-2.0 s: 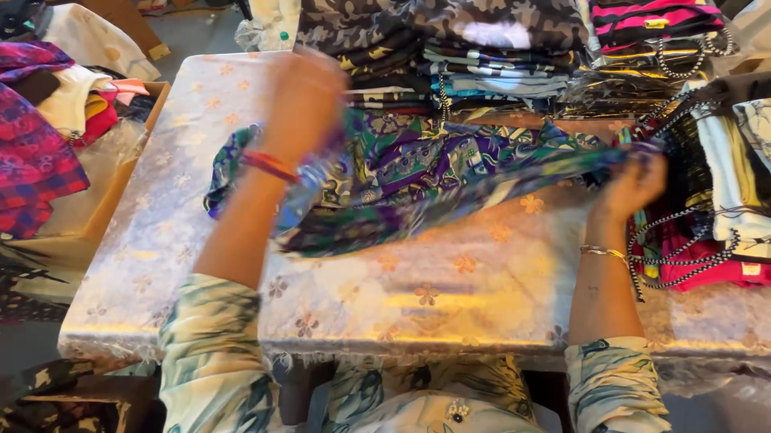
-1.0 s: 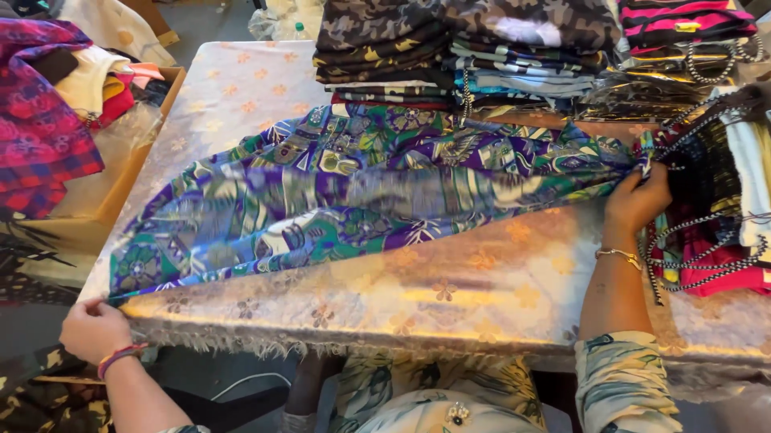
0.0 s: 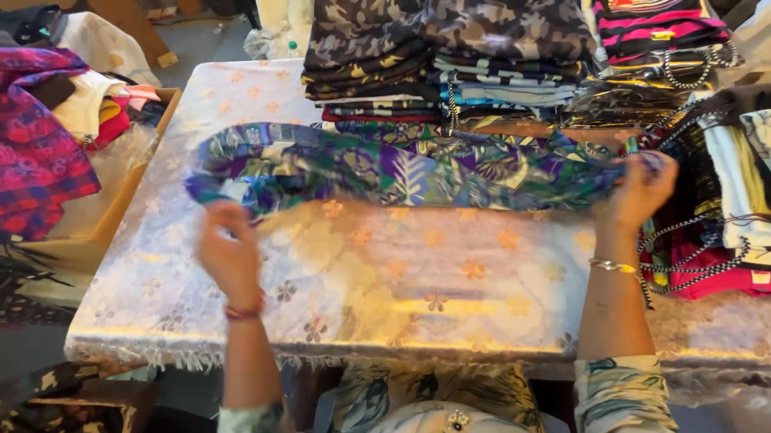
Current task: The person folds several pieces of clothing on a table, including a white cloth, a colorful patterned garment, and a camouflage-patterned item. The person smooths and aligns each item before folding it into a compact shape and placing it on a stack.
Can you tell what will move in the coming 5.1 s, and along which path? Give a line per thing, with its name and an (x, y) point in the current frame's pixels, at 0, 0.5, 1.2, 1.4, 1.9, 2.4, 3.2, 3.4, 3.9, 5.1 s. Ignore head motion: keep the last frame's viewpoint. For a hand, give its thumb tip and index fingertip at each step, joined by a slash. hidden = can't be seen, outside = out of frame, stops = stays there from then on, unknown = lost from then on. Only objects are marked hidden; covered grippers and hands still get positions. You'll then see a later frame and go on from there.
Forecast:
purple, blue and green patterned garment: (404, 168) (391, 175) (389, 176) (388, 179) (399, 174) (374, 175) (406, 198) (401, 198) (407, 197) (432, 203)
left hand: (234, 212)/(236, 209) (441, 229)/(447, 216) (432, 210)/(436, 197) (431, 211)/(434, 198) (370, 239)/(368, 242) (229, 248)/(187, 232) (296, 227)/(269, 204) (303, 203)/(296, 187) (357, 130)/(337, 127) (473, 239)/(467, 229)
right hand: (632, 153)/(644, 153) (477, 200)/(480, 196) (449, 228)/(450, 185) (450, 225)/(446, 197) (483, 198)/(475, 190) (538, 175)/(527, 169) (603, 153)/(599, 145) (605, 151)/(600, 144) (583, 158)/(577, 150) (539, 176)/(543, 154)

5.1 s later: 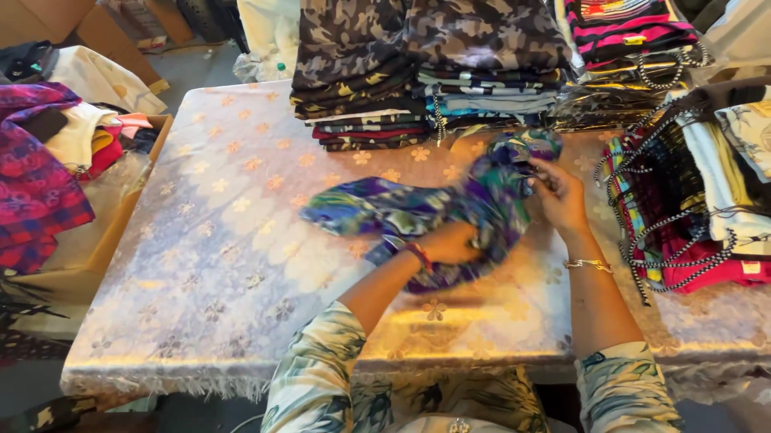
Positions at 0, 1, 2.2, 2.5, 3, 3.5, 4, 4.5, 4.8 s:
purple, blue and green patterned garment: (428, 214) (257, 204) (382, 257) (390, 255) (387, 262) (391, 263) (373, 269) (391, 220) (325, 166)
left hand: (470, 247)/(464, 237) (122, 183)/(114, 172) (406, 172)/(407, 156) (441, 191)/(446, 178) (463, 223)/(459, 205) (474, 209)/(462, 198) (423, 241)/(419, 233) (218, 154)/(211, 128) (248, 229)/(240, 218)
right hand: (529, 182)/(530, 160) (479, 134)/(472, 128) (543, 154)/(539, 149) (508, 189)/(503, 186) (502, 207)/(489, 210) (498, 195)/(481, 182) (521, 164)/(516, 156) (622, 140)/(625, 135) (680, 142)/(704, 124)

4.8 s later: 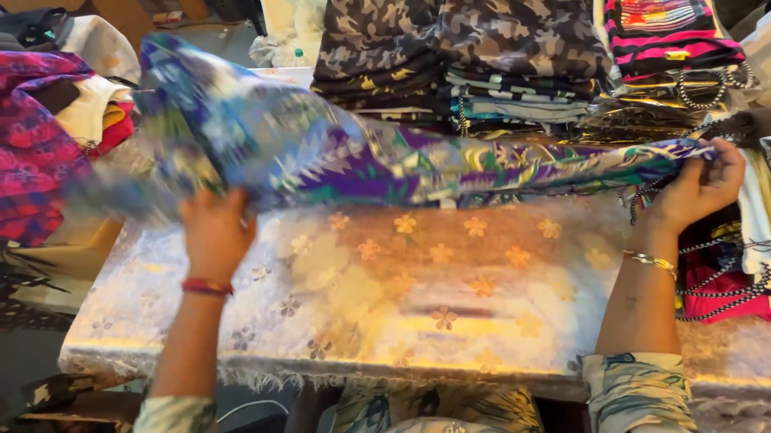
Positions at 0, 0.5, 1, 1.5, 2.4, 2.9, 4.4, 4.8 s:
purple, blue and green patterned garment: (331, 156) (362, 220) (367, 222) (384, 194) (371, 183) (367, 187) (374, 179) (378, 179)
left hand: (249, 216)/(241, 204) (314, 339)/(308, 319) (236, 285)/(231, 266) (340, 191)/(313, 162) (250, 257)/(242, 248) (188, 227)/(161, 214) (224, 246)/(224, 243) (236, 284)/(235, 276)
right hand: (695, 156)/(721, 139) (649, 166)/(656, 157) (646, 180)/(637, 167) (650, 172)/(646, 159) (634, 188)/(622, 180) (629, 186)/(618, 178) (639, 180)/(631, 170) (634, 183)/(625, 171)

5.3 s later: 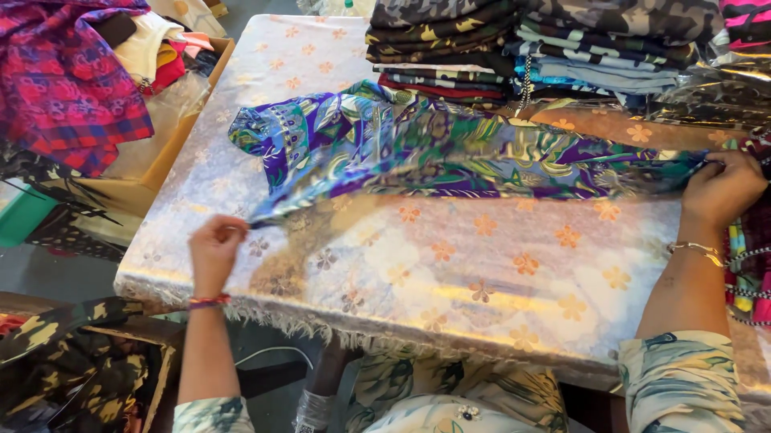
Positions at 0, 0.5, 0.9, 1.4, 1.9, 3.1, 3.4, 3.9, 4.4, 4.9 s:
purple, blue and green patterned garment: (434, 150) (422, 156) (422, 157) (419, 163) (423, 157) (387, 152) (393, 149) (417, 114) (407, 187) (401, 209)
left hand: (241, 229)/(245, 227) (229, 216)/(229, 215) (243, 226)/(243, 223) (241, 236)/(244, 231) (217, 204)/(216, 203) (191, 265)/(190, 259) (327, 314)/(344, 302) (363, 209)/(368, 202) (474, 232)/(474, 234) (488, 303)/(492, 290)
right hand: (719, 178)/(710, 164) (715, 178)/(707, 165) (713, 174)/(705, 164) (714, 167)/(705, 164) (711, 162)/(707, 153) (701, 161)/(702, 151) (608, 249)/(587, 236) (615, 170)/(619, 158) (484, 236)/(477, 225) (467, 196)/(462, 184)

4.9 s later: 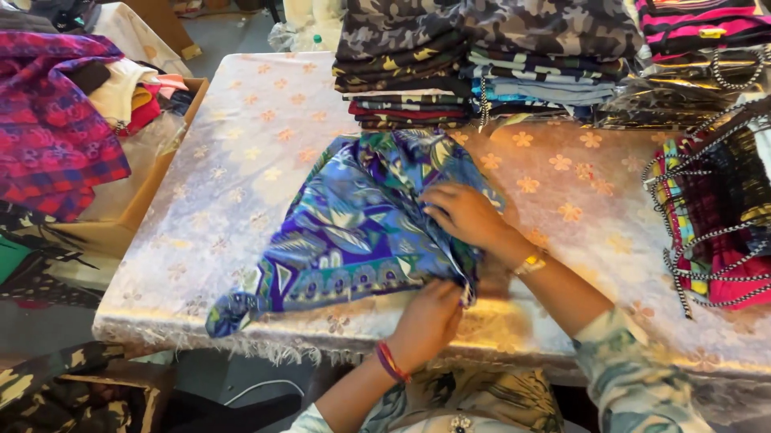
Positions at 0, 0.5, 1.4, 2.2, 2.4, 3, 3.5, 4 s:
purple, blue and green patterned garment: (367, 229) (364, 243) (392, 171) (414, 235) (448, 140) (434, 236) (409, 211) (404, 205)
left hand: (457, 312)/(460, 299) (457, 345)/(466, 326) (237, 226)/(224, 216) (338, 259)/(349, 248) (283, 180)/(293, 160) (315, 343)/(336, 321) (281, 205)/(311, 200) (346, 239)/(340, 212)
right hand: (429, 211)/(423, 200) (391, 178)/(379, 163) (571, 166)/(585, 109) (587, 211)/(568, 195) (648, 108)/(654, 86) (590, 277)/(563, 256) (515, 153)/(508, 167) (521, 196)/(508, 185)

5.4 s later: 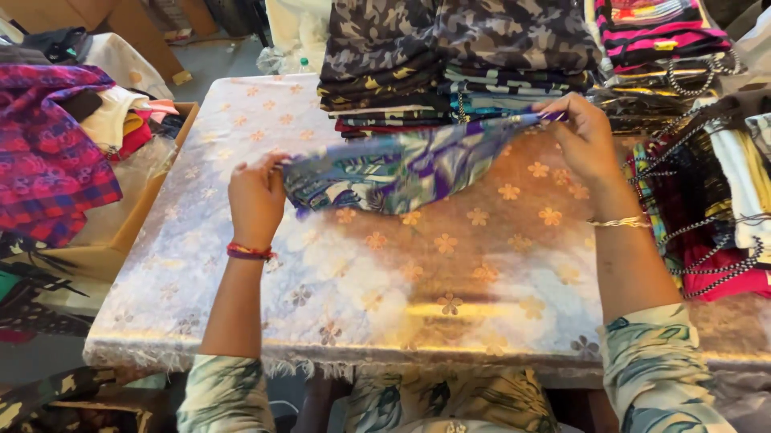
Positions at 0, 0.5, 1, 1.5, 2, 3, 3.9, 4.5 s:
purple, blue and green patterned garment: (410, 168) (423, 173) (430, 222) (426, 222) (427, 222) (437, 215) (432, 242) (425, 249)
left hand: (279, 170)/(289, 164) (306, 245)/(316, 232) (308, 264)/(311, 253) (331, 215)/(320, 209) (324, 220)/(319, 210) (381, 203)/(368, 175) (319, 289)/(329, 285) (321, 292)/(331, 292)
right hand: (539, 130)/(540, 119) (569, 200)/(560, 194) (545, 236)/(534, 225) (501, 182)/(507, 177) (498, 189)/(501, 168) (512, 174)/(529, 147) (556, 286)/(548, 268) (503, 305)/(487, 264)

